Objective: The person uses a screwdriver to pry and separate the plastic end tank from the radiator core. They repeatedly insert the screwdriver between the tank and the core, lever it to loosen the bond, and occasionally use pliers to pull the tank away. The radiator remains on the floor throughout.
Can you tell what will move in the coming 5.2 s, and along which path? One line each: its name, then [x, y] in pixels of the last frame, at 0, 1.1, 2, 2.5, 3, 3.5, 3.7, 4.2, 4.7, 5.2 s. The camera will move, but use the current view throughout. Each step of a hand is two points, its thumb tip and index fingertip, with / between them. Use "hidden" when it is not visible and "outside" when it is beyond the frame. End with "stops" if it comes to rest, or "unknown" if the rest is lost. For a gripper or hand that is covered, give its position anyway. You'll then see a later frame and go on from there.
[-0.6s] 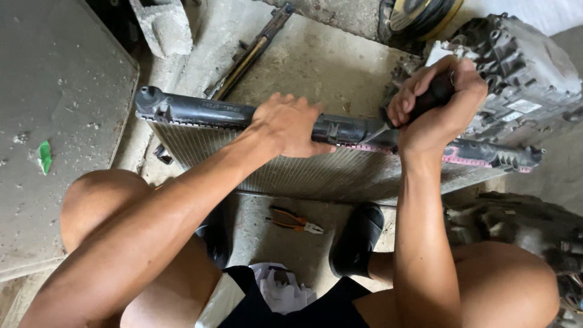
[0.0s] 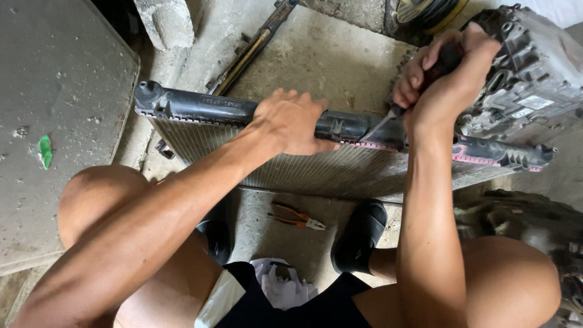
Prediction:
right hand: [487, 34]/[435, 73] [503, 86]/[435, 109] [495, 33]/[436, 72] [496, 17]/[433, 60] [492, 41]/[441, 69] [494, 30]/[437, 62] [494, 17]/[437, 56] [525, 58]/[451, 78] [493, 36]/[438, 62] [488, 28]/[437, 57]

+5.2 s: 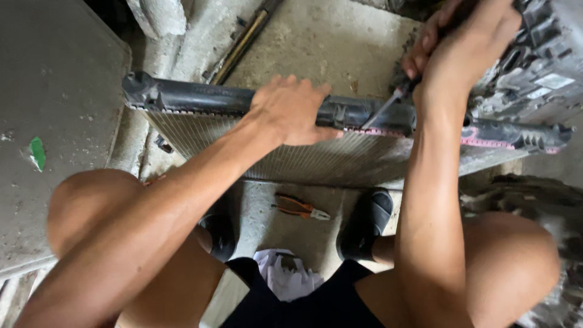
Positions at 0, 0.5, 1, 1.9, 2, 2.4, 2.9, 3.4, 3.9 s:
left hand: [338, 138]/[321, 103] [338, 140]/[319, 104] [337, 139]/[318, 106] [324, 94]/[285, 108] [322, 100]/[285, 111] [326, 103]/[281, 116] [328, 106]/[283, 109] [323, 110]/[275, 124] [323, 111]/[278, 123]
right hand: outside/[449, 30] [507, 17]/[441, 49] outside/[426, 26] [548, 35]/[461, 78] [514, 34]/[437, 80] [457, 1]/[405, 58] outside/[391, 60] outside/[378, 27] outside/[372, 27]

